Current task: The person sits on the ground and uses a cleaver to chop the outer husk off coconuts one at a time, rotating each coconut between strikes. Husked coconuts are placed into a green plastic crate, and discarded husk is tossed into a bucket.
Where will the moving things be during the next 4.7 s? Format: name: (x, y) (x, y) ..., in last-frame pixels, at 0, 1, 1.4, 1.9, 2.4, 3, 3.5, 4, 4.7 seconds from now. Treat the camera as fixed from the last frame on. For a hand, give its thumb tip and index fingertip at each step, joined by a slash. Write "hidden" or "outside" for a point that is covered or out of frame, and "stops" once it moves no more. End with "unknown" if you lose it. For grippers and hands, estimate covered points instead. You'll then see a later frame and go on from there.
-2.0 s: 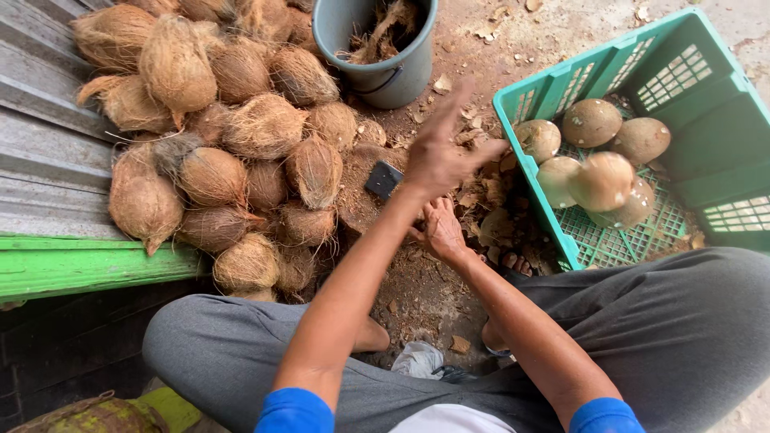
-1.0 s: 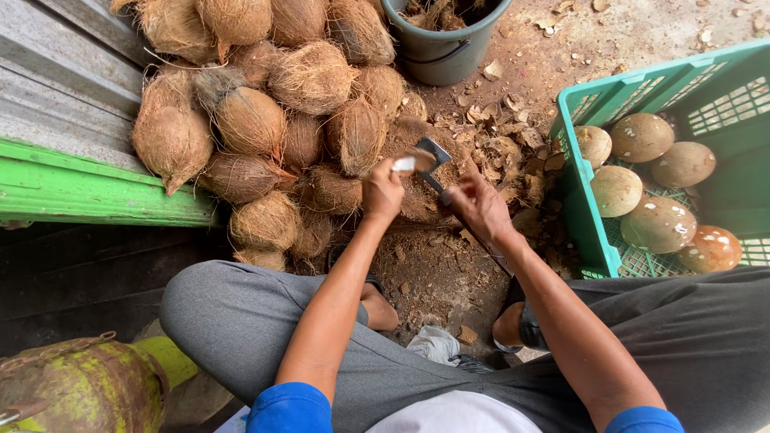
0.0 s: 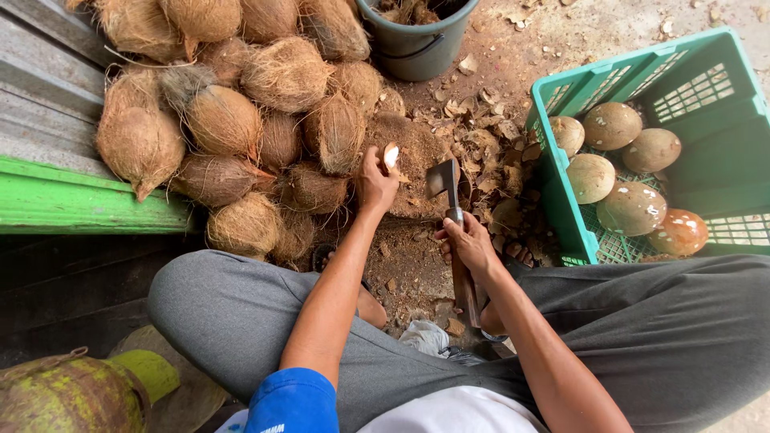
cleaver: (449, 192) (445, 147) (424, 181) (428, 175) (430, 166) (423, 185) (434, 169) (433, 171) (426, 181)
coconut shell fragment: (390, 158) (397, 173) (399, 175) (402, 174) (407, 175) (402, 175) (407, 174) (406, 177) (400, 181)
left hand: (394, 168)/(385, 155) (382, 170)/(387, 171) (385, 176)/(390, 175) (384, 180)/(383, 178) (392, 179)/(390, 179) (389, 179)/(389, 179) (394, 176)/(393, 180) (390, 180)/(389, 179) (381, 179)/(380, 175)
right hand: (445, 217)/(444, 217) (444, 204)/(450, 194) (431, 219)/(438, 214) (434, 217)/(439, 219) (434, 215)/(442, 218) (435, 221)/(439, 224) (438, 212)/(442, 217) (436, 213)/(439, 213) (429, 215)/(438, 229)

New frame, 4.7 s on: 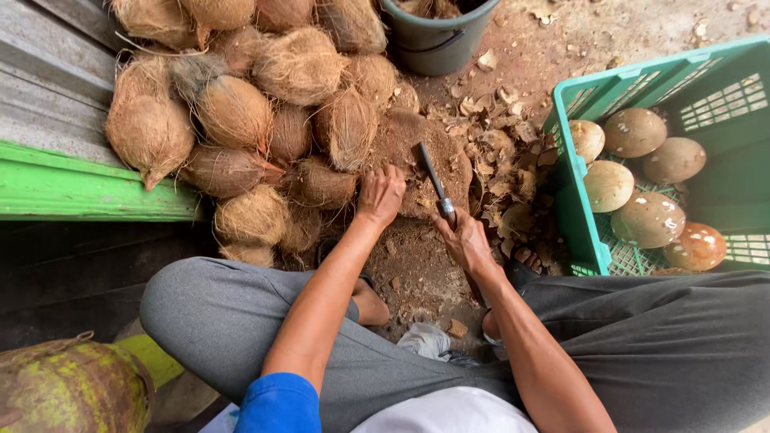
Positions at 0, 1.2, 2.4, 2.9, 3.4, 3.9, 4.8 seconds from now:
coconut shell fragment: (409, 177) (420, 186) (421, 184) (420, 183) (422, 183) stops
right hand: (436, 215)/(445, 229) (443, 225)/(449, 228) (444, 225)/(450, 231) (441, 224)/(447, 231) (443, 221)/(449, 228) (445, 220)/(452, 223) (450, 221)/(460, 227)

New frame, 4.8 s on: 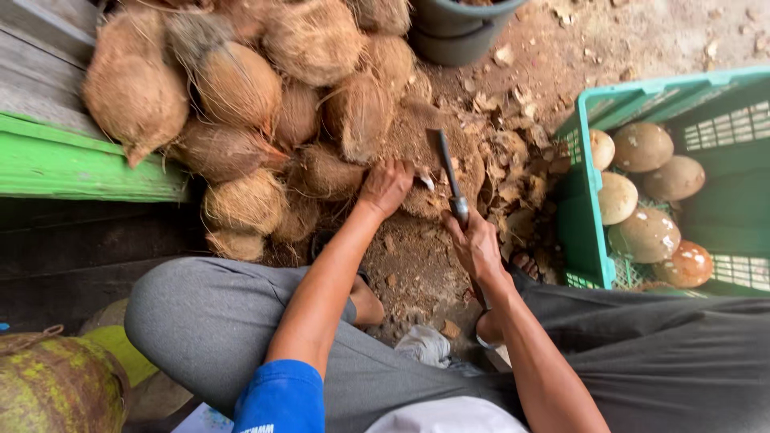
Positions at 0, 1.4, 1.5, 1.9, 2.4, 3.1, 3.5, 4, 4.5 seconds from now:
cleaver: (450, 174) (452, 173) (454, 172) (444, 170) (430, 170) (425, 178) (433, 175) stops
coconut shell fragment: (425, 178) (419, 159) (419, 158) (389, 143) (408, 165) (406, 169) (414, 168) stops
left hand: (403, 166)/(400, 162) (424, 168)/(414, 151) (424, 163)/(417, 154) (392, 144)/(392, 153) (399, 169)/(401, 172) (407, 178)/(407, 179) (414, 181)/(415, 179) (419, 179)/(421, 180) (420, 178)/(422, 177)
right hand: (447, 218)/(456, 225) (450, 212)/(460, 231) (453, 212)/(461, 229) (442, 210)/(453, 228) (429, 212)/(436, 227) (427, 217)/(437, 226) (434, 217)/(442, 224) stops

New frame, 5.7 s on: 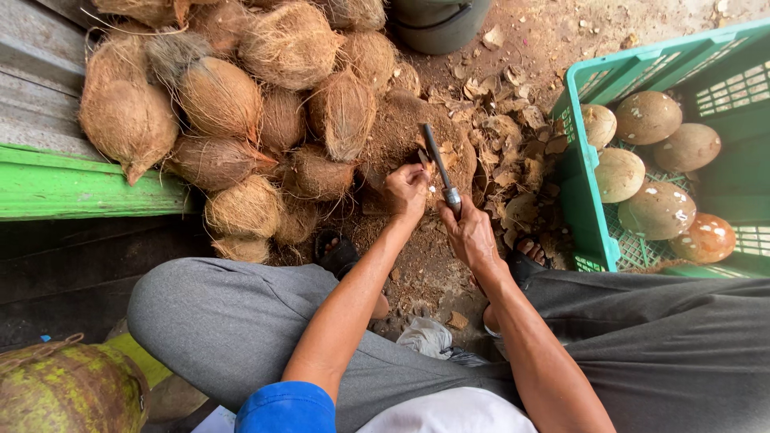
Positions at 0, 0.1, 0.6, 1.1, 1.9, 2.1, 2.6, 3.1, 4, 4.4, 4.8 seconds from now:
cleaver: (439, 166) (440, 163) (441, 162) (448, 155) (469, 146) (457, 158) (476, 147) (464, 153) (448, 158) (476, 151) (473, 155)
coconut shell fragment: (425, 160) (423, 157) (427, 154) (430, 154) (439, 137) (432, 172) (434, 172) (436, 172) (446, 75) stops
left hand: (426, 171)/(425, 166) (427, 169)/(425, 166) (429, 163)/(429, 159) (430, 163)/(429, 160) (394, 149)/(403, 155) (392, 148)/(407, 162) (447, 179)/(444, 156) (435, 174)/(434, 163) (332, 91)/(339, 105) (431, 124)/(435, 130) (635, 163)/(604, 144)
right hand: (445, 203)/(450, 209) (447, 203)/(451, 211) (445, 201)/(450, 210) (450, 196)/(455, 207) (460, 189)/(462, 206) (455, 191)/(459, 209) (468, 186)/(473, 209) (456, 192)/(465, 213) (448, 200)/(450, 209) (468, 184)/(472, 202) (459, 186)/(464, 205)

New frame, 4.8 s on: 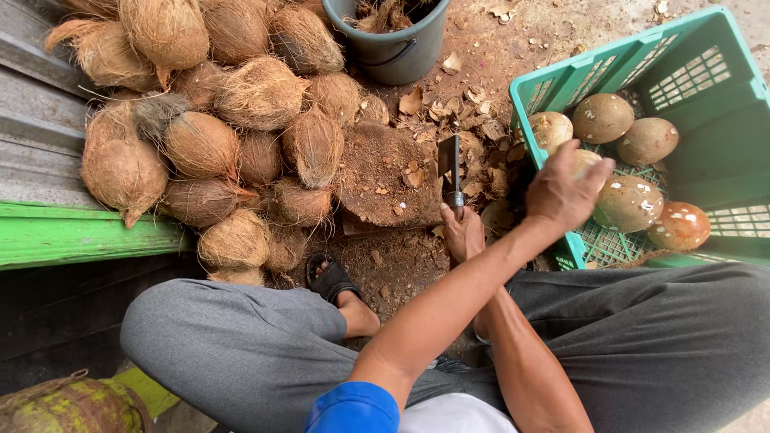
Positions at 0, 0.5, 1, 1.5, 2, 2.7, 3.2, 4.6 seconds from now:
cleaver: (452, 172) (391, 206) (424, 182) (411, 192) (461, 145) (432, 173) (431, 174) (451, 148)
hairy brown coconut: (313, 147) (313, 147) (319, 142) (328, 161) (374, 171) (379, 174) (376, 173) (385, 175)
left hand: (600, 161)/(571, 147) (366, 149)/(322, 135) (361, 154)/(289, 138) (354, 161)/(293, 146) (391, 197)/(359, 140) (357, 149)/(360, 156) (355, 151)/(357, 157) (372, 148)/(361, 150)
right hand: (443, 202)/(450, 220) (403, 231)/(414, 238) (426, 216)/(440, 230) (427, 225)/(441, 234) (459, 191)/(469, 202) (429, 213)/(434, 226) (423, 218)/(431, 234) (442, 199)/(445, 206)

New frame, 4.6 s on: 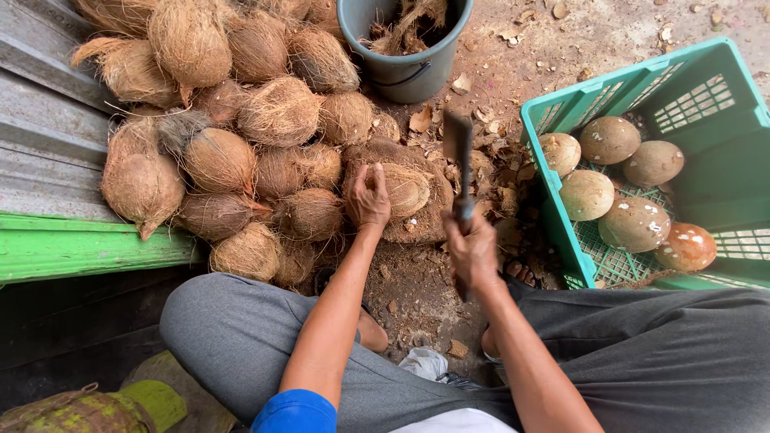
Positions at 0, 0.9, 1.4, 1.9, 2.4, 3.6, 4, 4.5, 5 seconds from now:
cleaver: (461, 166) (430, 194) (436, 199) (433, 200) (430, 198) (445, 174) (435, 206) (438, 197) (447, 191)
left hand: (381, 163)/(370, 165) (391, 165)/(370, 163) (385, 160)/(376, 168) (393, 180)/(374, 173) (377, 158)/(372, 161) (383, 158)/(385, 165) (392, 160)/(383, 161) (394, 173)/(379, 164) (397, 162)/(378, 159)
right hand: (451, 216)/(454, 223) (433, 237)/(434, 241) (434, 227)/(442, 241) (430, 241)/(434, 248) (430, 238)/(429, 246) (444, 225)/(450, 228) (439, 228)/(444, 234) (435, 242)/(436, 252) (441, 231)/(442, 237)

